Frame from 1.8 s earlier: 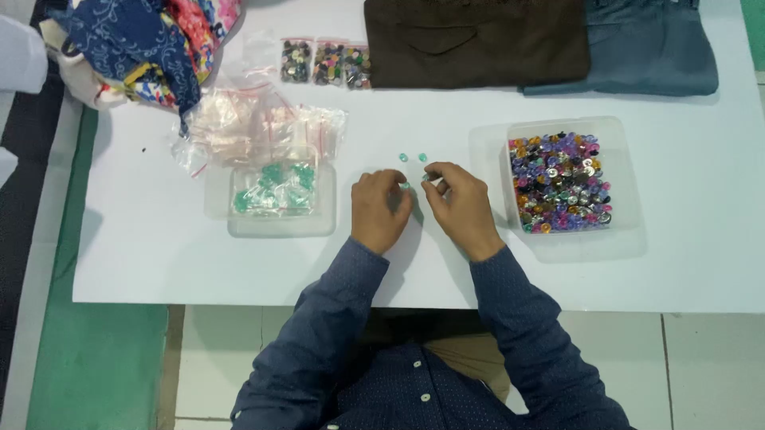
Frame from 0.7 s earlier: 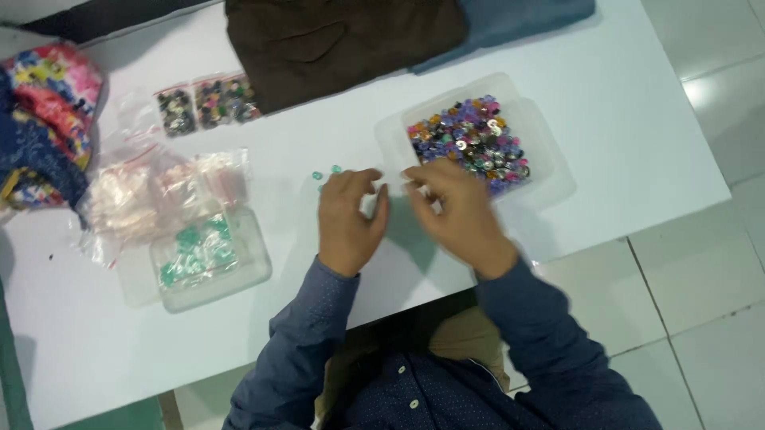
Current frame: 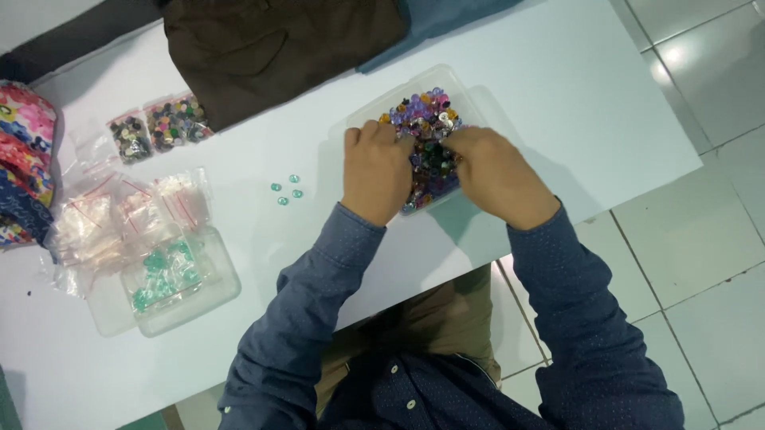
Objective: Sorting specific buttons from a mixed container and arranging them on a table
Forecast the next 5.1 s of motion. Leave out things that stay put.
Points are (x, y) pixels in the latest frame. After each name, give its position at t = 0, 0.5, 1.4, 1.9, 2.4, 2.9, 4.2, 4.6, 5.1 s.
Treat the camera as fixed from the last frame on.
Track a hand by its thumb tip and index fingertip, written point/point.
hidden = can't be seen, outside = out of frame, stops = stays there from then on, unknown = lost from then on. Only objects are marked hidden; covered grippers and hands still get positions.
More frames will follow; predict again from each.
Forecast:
left hand: (400, 153)/(407, 148) (367, 158)/(371, 142) (398, 169)/(403, 160) (438, 153)/(448, 149) (407, 154)/(416, 161) (371, 171)/(385, 179) (433, 123)/(433, 128) (397, 168)/(395, 153) (391, 181)/(386, 159)
right hand: (461, 158)/(443, 146) (394, 167)/(392, 158) (448, 158)/(417, 140) (487, 147)/(473, 122) (466, 163)/(447, 161) (444, 172)/(422, 176) (460, 181)/(437, 166) (435, 169)/(400, 148) (411, 157)/(372, 144)

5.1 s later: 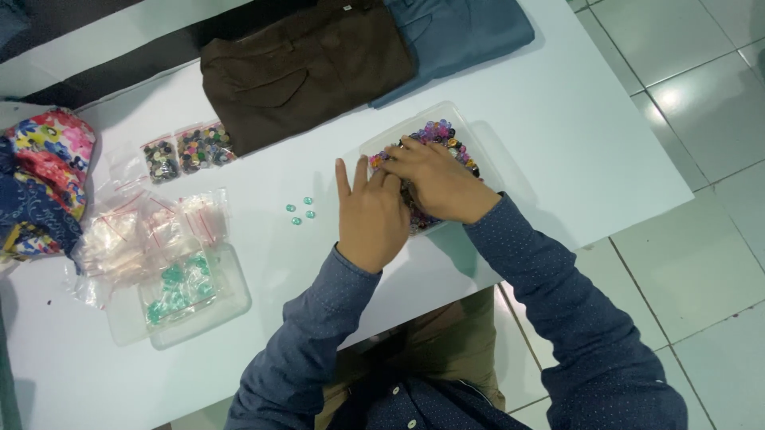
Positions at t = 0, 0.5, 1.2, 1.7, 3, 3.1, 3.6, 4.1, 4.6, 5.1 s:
teal button: hidden hidden hidden hidden (334, 217) (312, 230) (300, 233) stops
teal button: hidden hidden hidden hidden (335, 210) (319, 224) (313, 223) (307, 225) (313, 224) (313, 224)
left hand: (399, 201)/(395, 181) (412, 213)/(411, 199) (422, 205)/(422, 190) (404, 199)/(405, 188) (334, 225)/(330, 215) (313, 236)/(307, 230) (301, 237)/(295, 233) (296, 239)/(292, 233) (416, 230)/(422, 216) (431, 214)/(428, 197)
right hand: (418, 180)/(382, 168) (459, 193)/(435, 189) (450, 162)/(421, 157) (446, 182)/(438, 180) (331, 220)/(325, 207) (313, 233)/(310, 222) (305, 230)/(313, 222) (313, 242)/(311, 226) (470, 212)/(468, 213) (445, 195)/(445, 191)

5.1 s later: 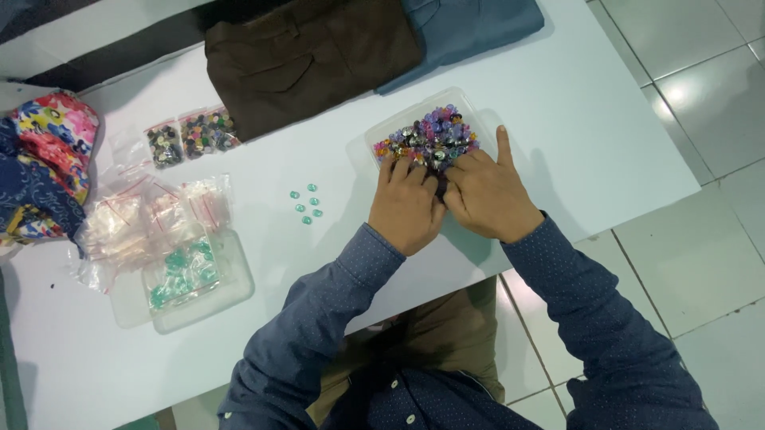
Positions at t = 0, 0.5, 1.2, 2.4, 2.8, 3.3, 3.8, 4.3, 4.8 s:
left hand: (436, 202)/(433, 185) (415, 190)/(414, 162) (406, 190)/(413, 165) (403, 164)/(416, 152) (423, 154)/(436, 154) (455, 174)/(450, 167) (420, 174)/(422, 169) (411, 161)/(404, 159) (424, 176)/(422, 174)
right hand: (451, 183)/(451, 180) (469, 166)/(459, 146) (466, 176)/(459, 186) (411, 213)/(407, 183) (424, 220)/(415, 205) (447, 224)/(446, 209) (451, 184)/(456, 194) (430, 193)/(436, 189) (444, 200)/(451, 195)

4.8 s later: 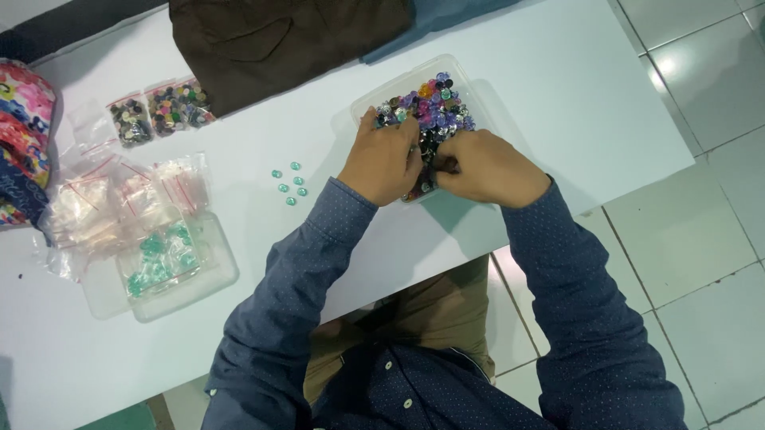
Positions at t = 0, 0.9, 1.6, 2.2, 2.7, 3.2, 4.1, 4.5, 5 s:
teal button: hidden (327, 190) (285, 211) hidden hidden hidden hidden hidden hidden
teal button: hidden (369, 172) (296, 205) hidden hidden hidden hidden hidden hidden
small clear zip bag: hidden hidden hidden hidden hidden (73, 196) (246, 137) (276, 149) (257, 182)
left hand: (415, 151)/(413, 150) (335, 193)/(328, 186) (291, 216)/(285, 212) (197, 237)/(188, 233) (76, 210)/(46, 218) (73, 207)/(71, 207) (268, 162)/(271, 158) (268, 159)/(264, 159) (289, 184)/(257, 154)
right hand: (436, 177)/(443, 171) (368, 183)/(358, 168) (296, 210)/(292, 200) (199, 223)/(196, 214) (81, 188)/(72, 189) (81, 190)/(65, 193) (263, 154)/(265, 146) (294, 155)/(291, 162) (260, 166)/(257, 161)

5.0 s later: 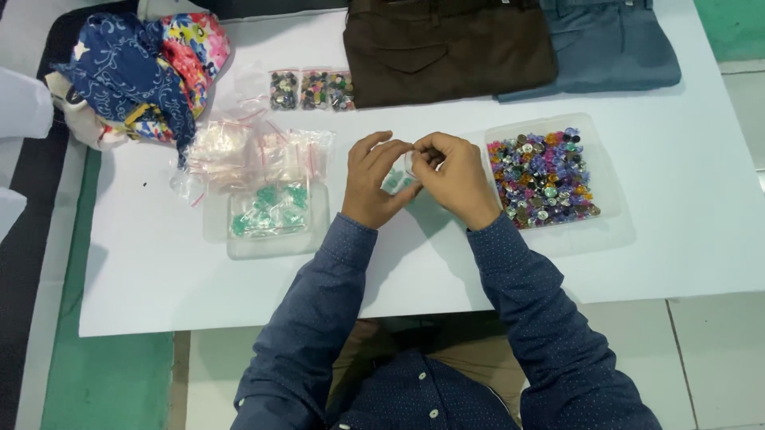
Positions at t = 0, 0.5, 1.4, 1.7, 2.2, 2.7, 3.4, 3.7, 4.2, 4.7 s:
teal button: (408, 167) (408, 167) (408, 167) (408, 167) (400, 153) (389, 135) hidden hidden hidden hidden
teal button: (407, 181) (407, 181) (407, 181) (407, 181) (407, 181) (407, 181) (400, 165) (396, 157) (390, 141) hidden
small clear zip bag: (402, 168) (397, 171) (389, 167) (367, 147) (365, 150) (374, 150) (360, 149) (364, 149) (377, 155) (368, 150)
left hand: (424, 180)/(412, 145) (411, 179)/(402, 143) (410, 173)/(397, 147) (382, 151)/(356, 133) (382, 154)/(356, 134) (391, 157)/(365, 134) (379, 153)/(351, 138) (383, 152)/(356, 134) (395, 160)/(371, 136) (384, 153)/(358, 136)
right hand: (414, 156)/(411, 151) (405, 165)/(402, 149) (399, 151)/(392, 138) (418, 165)/(413, 154) (400, 174)/(391, 169) (387, 142)/(382, 127) (407, 181)/(404, 168) (396, 183)/(393, 173) (386, 142)/(384, 131) (415, 167)/(411, 153)

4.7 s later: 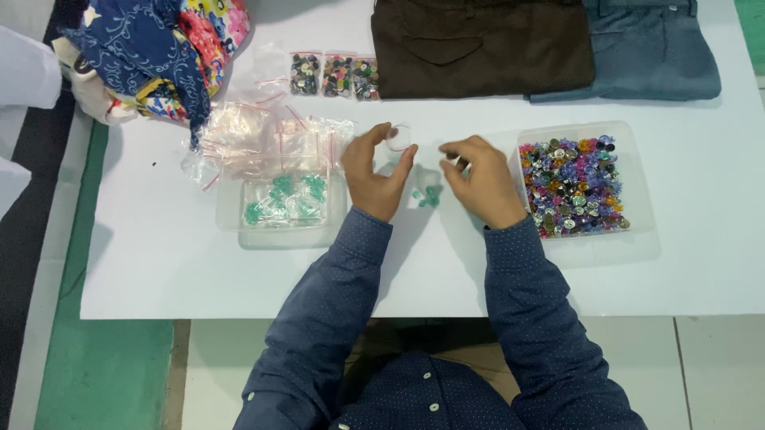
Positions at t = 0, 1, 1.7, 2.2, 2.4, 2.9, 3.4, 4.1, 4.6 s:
teal button: (432, 190) (429, 146) hidden hidden hidden hidden hidden hidden hidden
teal button: (434, 201) hidden hidden (447, 150) (433, 139) hidden hidden hidden hidden
small clear zip bag: (398, 143) (415, 154) (400, 145) (419, 153) (420, 159) (413, 165) (428, 160) (419, 162) (410, 172)
left hand: (414, 147)/(389, 127) (432, 164)/(413, 132) (419, 149)/(395, 124) (434, 158)/(414, 128) (439, 166)/(421, 134) (437, 166)/(423, 139) (418, 161)/(416, 125) (398, 146)/(400, 150) (405, 159)/(398, 162)
right hand: (444, 163)/(442, 149) (424, 151)/(421, 136) (423, 211)/(425, 196) (445, 157)/(444, 142) (432, 144)/(430, 131) (456, 149)/(444, 129) (434, 163)/(427, 146) (432, 175)/(432, 153) (419, 190)/(414, 151)

